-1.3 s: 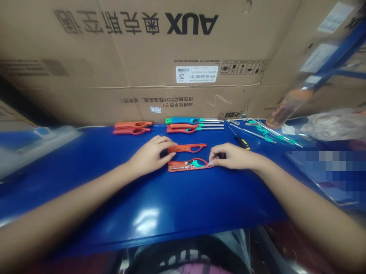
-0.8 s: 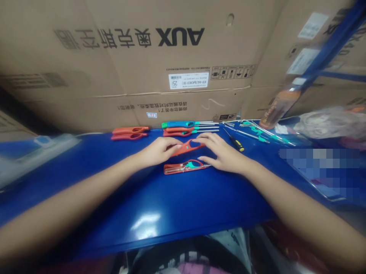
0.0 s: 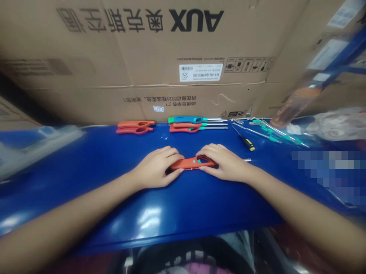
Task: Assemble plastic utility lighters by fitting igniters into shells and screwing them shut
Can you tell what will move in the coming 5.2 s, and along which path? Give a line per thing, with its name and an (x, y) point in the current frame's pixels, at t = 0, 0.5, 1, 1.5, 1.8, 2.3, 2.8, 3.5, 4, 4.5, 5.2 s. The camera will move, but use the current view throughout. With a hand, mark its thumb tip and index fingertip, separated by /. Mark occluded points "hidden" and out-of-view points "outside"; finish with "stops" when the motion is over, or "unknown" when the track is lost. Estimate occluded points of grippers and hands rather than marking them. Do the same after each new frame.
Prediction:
orange lighter shell cover half: (192, 162) (193, 163) (194, 163) (194, 163) (192, 157) (189, 162) (192, 165) (187, 150) (188, 155) (185, 159) (197, 157)
orange lighter shell half with igniter and metal tube: (192, 167) (193, 168) (194, 168) (194, 166) (192, 160) (189, 165) (192, 169) (187, 153) (188, 158) (185, 162) (197, 161)
small green nozzle collar: hidden hidden hidden hidden hidden hidden hidden (226, 146) (213, 154) (210, 158) (219, 152)
left hand: (181, 170)/(184, 162) (181, 171)/(184, 164) (183, 172)/(185, 165) (188, 169)/(185, 164) (183, 163)/(180, 160) (186, 155)/(193, 160) (190, 174)/(193, 167) (178, 157)/(182, 151) (178, 161)/(186, 151) (186, 166)/(187, 165) (187, 162)/(190, 154)
right hand: (202, 169)/(198, 160) (202, 170)/(198, 161) (202, 168)/(197, 160) (202, 167)/(201, 165) (206, 160)/(204, 158) (204, 170)/(195, 159) (203, 168)/(198, 166) (226, 147)/(224, 146) (212, 157)/(207, 155) (213, 159)/(209, 157) (217, 154)/(218, 153)

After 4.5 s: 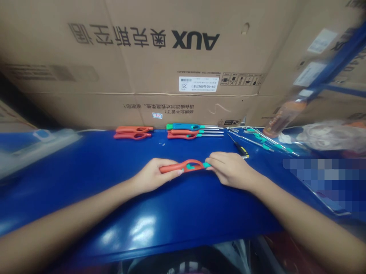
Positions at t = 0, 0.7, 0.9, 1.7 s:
orange lighter shell cover half: (182, 165) (194, 163) stops
orange lighter shell half with igniter and metal tube: (182, 168) (194, 167) stops
small green nozzle collar: (206, 165) (215, 159) stops
left hand: (183, 173)/(184, 171) (184, 168)/(187, 160) (180, 170)/(183, 159) (165, 139)/(157, 140)
right hand: (209, 166)/(205, 164) (213, 161)/(214, 160) (222, 159)/(220, 153) unknown

